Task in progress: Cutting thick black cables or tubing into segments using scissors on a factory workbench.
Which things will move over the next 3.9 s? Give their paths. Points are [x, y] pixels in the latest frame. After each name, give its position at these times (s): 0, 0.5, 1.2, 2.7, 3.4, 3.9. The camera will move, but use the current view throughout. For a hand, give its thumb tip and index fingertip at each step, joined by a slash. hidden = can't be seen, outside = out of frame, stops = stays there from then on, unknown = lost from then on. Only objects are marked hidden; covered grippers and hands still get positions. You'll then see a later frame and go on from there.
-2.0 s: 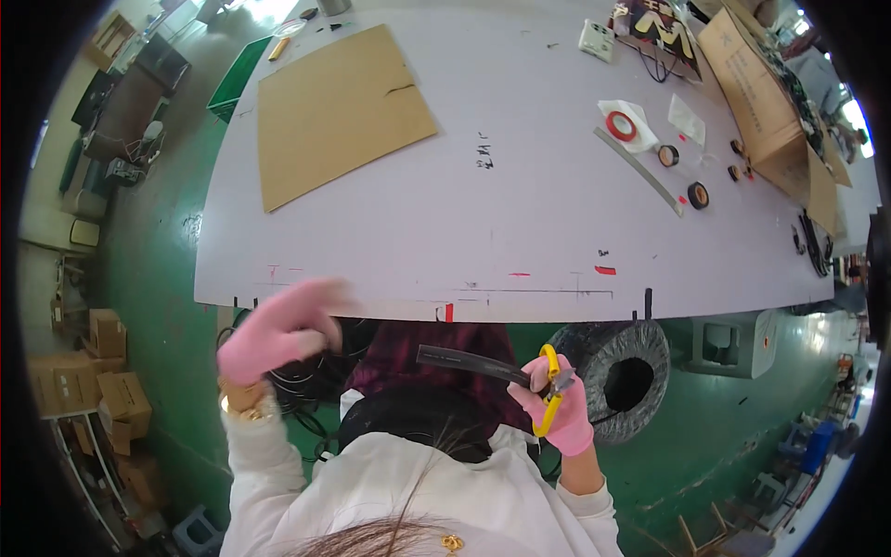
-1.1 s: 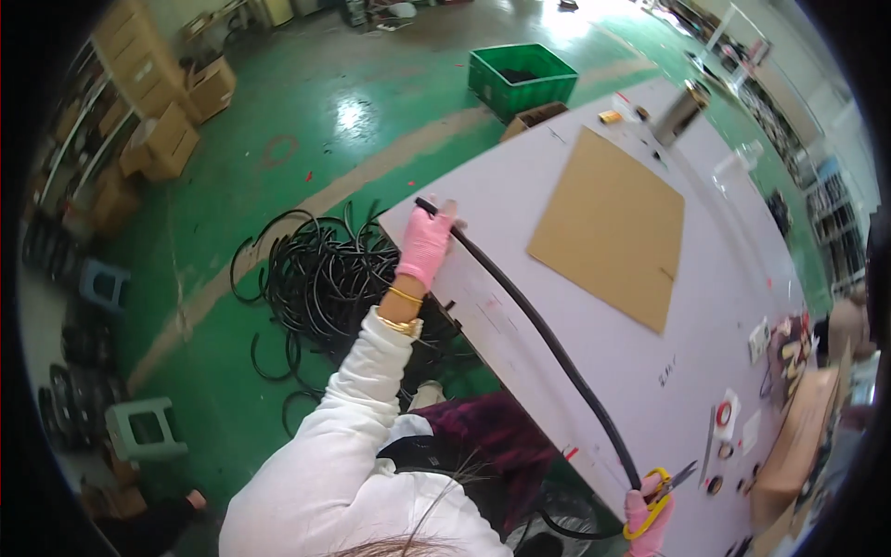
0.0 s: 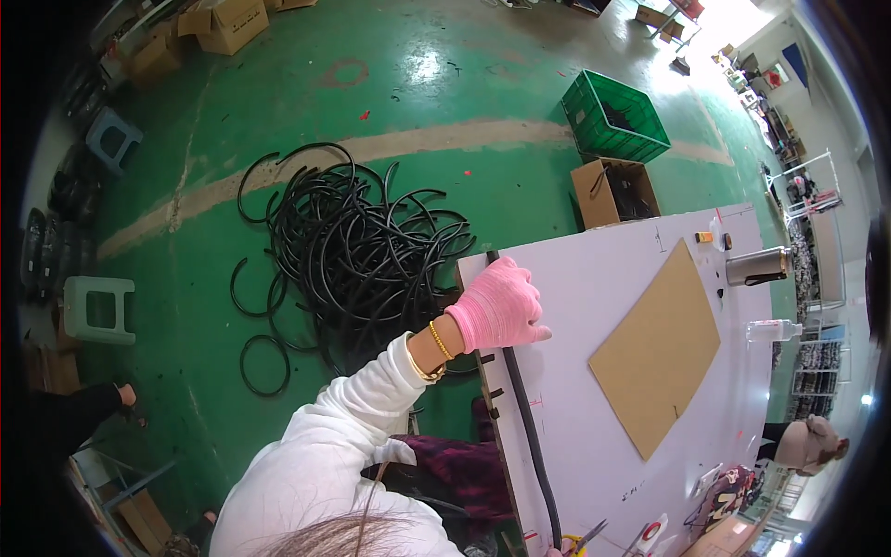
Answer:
yellow-handled scissors: [579, 544] [581, 543] outside outside outside outside
long black tubing: [526, 415] [529, 414] [528, 472] [513, 506] [534, 541] [526, 528]
left hand: [542, 332]/[510, 321] [539, 329]/[512, 321] [515, 285]/[537, 241] [503, 243]/[528, 215] [532, 533]/[552, 531] outside
right hand: [551, 550]/[560, 538] [553, 547]/[564, 534] outside outside outside outside

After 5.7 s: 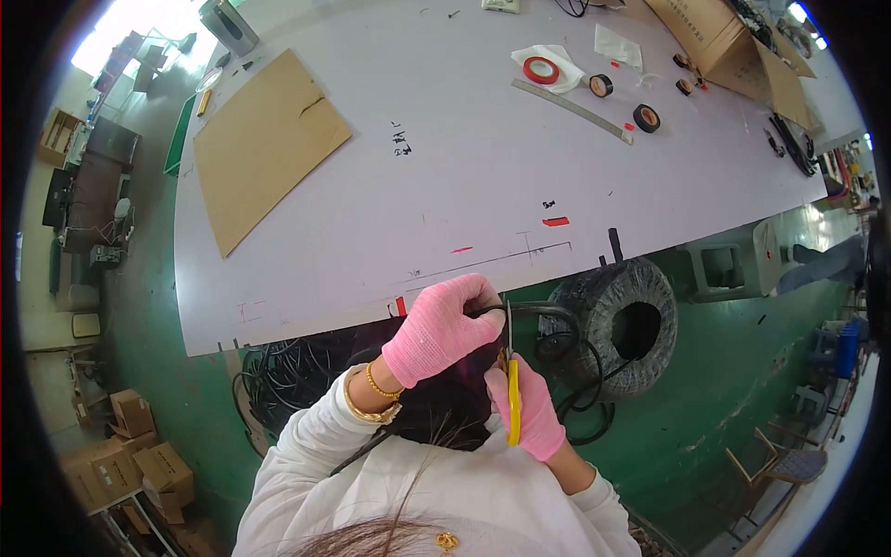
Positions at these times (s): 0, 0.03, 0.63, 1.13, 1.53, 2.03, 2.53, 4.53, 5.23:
yellow-handled scissors: [512, 370] [513, 371] [509, 384] [582, 416] [522, 363] [466, 358] [540, 274] [548, 233] [606, 249]
long black tubing: [526, 308] [527, 308] [535, 329] [523, 328] [445, 344] [279, 339] [275, 333] [308, 296] [390, 302]
left hand: [487, 319]/[492, 308] [485, 319]/[492, 306] [490, 343]/[536, 321] [472, 345]/[519, 321] [288, 338]/[297, 297] [146, 303]/[159, 324] [175, 325]/[176, 321] [216, 301]/[192, 290] [199, 311]/[185, 292]
right hand: [496, 370]/[491, 376] [496, 371]/[491, 376] [488, 396]/[490, 400] [533, 396]/[557, 390] [479, 372]/[493, 351] [449, 380]/[454, 365] [520, 288]/[525, 268] [532, 256]/[537, 260] [601, 265]/[612, 260]

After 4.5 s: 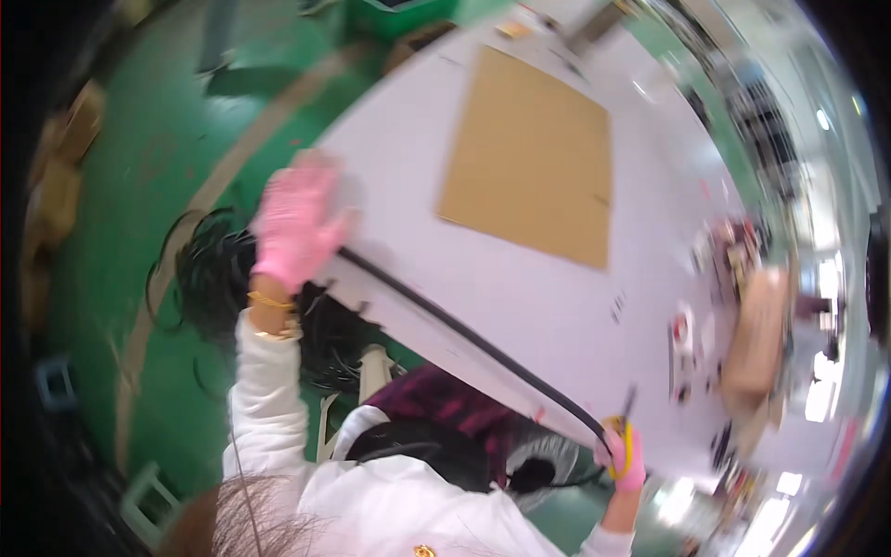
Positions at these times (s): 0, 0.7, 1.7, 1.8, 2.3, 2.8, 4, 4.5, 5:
yellow-handled scissors: [624, 432] [619, 449] [611, 436] [611, 434] [610, 431] [605, 428] [543, 484] stops
long black tubing: [473, 338] [520, 397] [516, 396] [515, 395] [512, 394] [568, 420] [603, 466] stops
left hand: [344, 211]/[330, 163] [302, 185]/[308, 145] [296, 174]/[303, 137] [296, 174]/[304, 137] [295, 172]/[302, 136] [557, 424]/[578, 412] [591, 462]/[589, 458] [585, 464]/[584, 460] [588, 462]/[599, 450]
right hand: [604, 434]/[604, 438] [611, 455]/[616, 456] [603, 444]/[613, 449] [604, 443]/[613, 447] [602, 443]/[614, 446] [607, 440]/[609, 443] [529, 483]/[534, 481] [540, 483]/[535, 479] [539, 482]/[528, 483]

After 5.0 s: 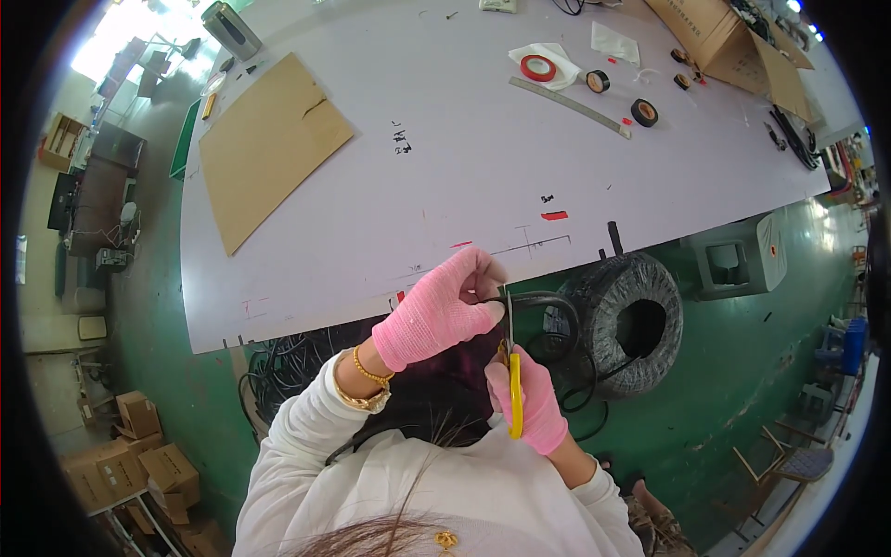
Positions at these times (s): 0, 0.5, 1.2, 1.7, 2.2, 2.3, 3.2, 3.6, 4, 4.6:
yellow-handled scissors: [512, 362] [507, 375] [491, 361] [438, 298] [420, 316] [397, 319] [340, 306] [346, 292] stops
long black tubing: [529, 299] [528, 317] [447, 272] [190, 291] [277, 296] [270, 303] [267, 295] [265, 302] [266, 304] [264, 312]
left hand: [483, 305]/[499, 280] [483, 330]/[533, 309] [232, 347]/[224, 299] [246, 302]/[269, 322] [203, 285]/[210, 280] [202, 287]/[191, 309] [236, 268]/[244, 288] [223, 278]/[231, 300] [224, 281]/[230, 305] [223, 290]/[229, 312]
right hand: [500, 361]/[492, 370] [477, 391]/[494, 392] [444, 367]/[459, 340] [386, 315]/[380, 284] [400, 328]/[405, 310] [380, 329]/[384, 311] [332, 315]/[334, 301] [338, 304]/[341, 294] stops

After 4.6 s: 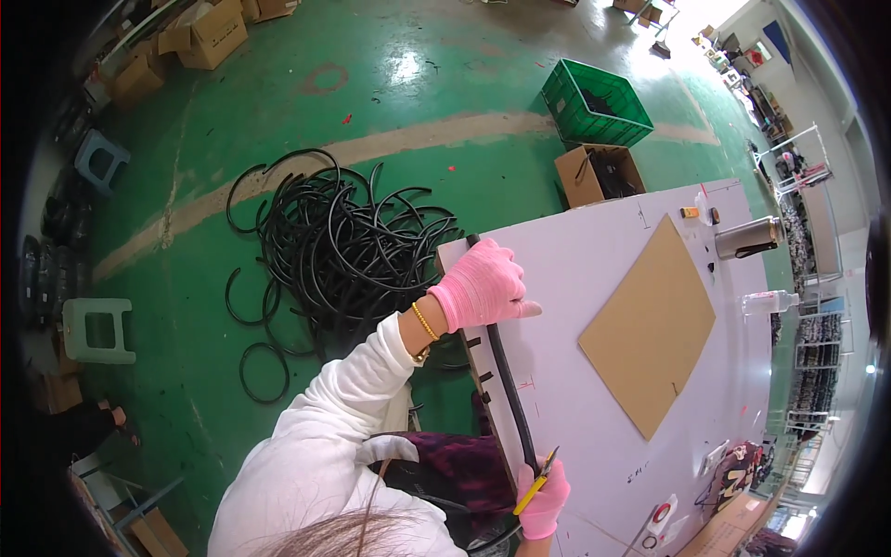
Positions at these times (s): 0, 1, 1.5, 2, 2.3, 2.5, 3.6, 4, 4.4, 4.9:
yellow-handled scissors: [539, 480] [529, 478] outside outside outside outside [561, 554] outside outside outside
long black tubing: [504, 369] [504, 397] [522, 510] [517, 496] [505, 484] [516, 493] [537, 499] [565, 505] [566, 524] [564, 541]
left hand: [533, 311]/[496, 301] [514, 302]/[537, 254] [492, 247]/[518, 211] [486, 230]/[508, 198] unknown
right hand: [526, 467]/[533, 465] [513, 468]/[523, 463] outside outside outside outside outside outside outside outside

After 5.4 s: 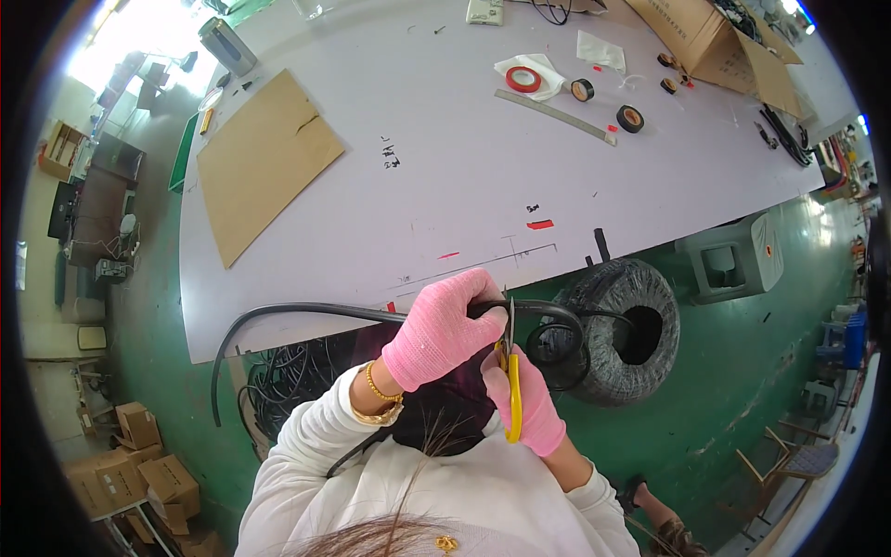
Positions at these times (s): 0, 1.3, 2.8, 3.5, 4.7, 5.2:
yellow-handled scissors: [511, 365] [506, 366] [513, 373] [506, 378] [538, 344] [523, 366]
long black tubing: [351, 311] [351, 313] [356, 319] [525, 317] [480, 324] [511, 318]
left hand: [492, 315]/[492, 309] [489, 315]/[489, 309] [494, 326]/[497, 311] [482, 326]/[500, 278] [423, 357]/[483, 328] [356, 374]/[430, 310]
right hand: [477, 371]/[481, 364] [488, 366]/[484, 367] [482, 371]/[494, 367] [484, 380]/[485, 379] [500, 345]/[518, 335] [476, 365]/[495, 360]

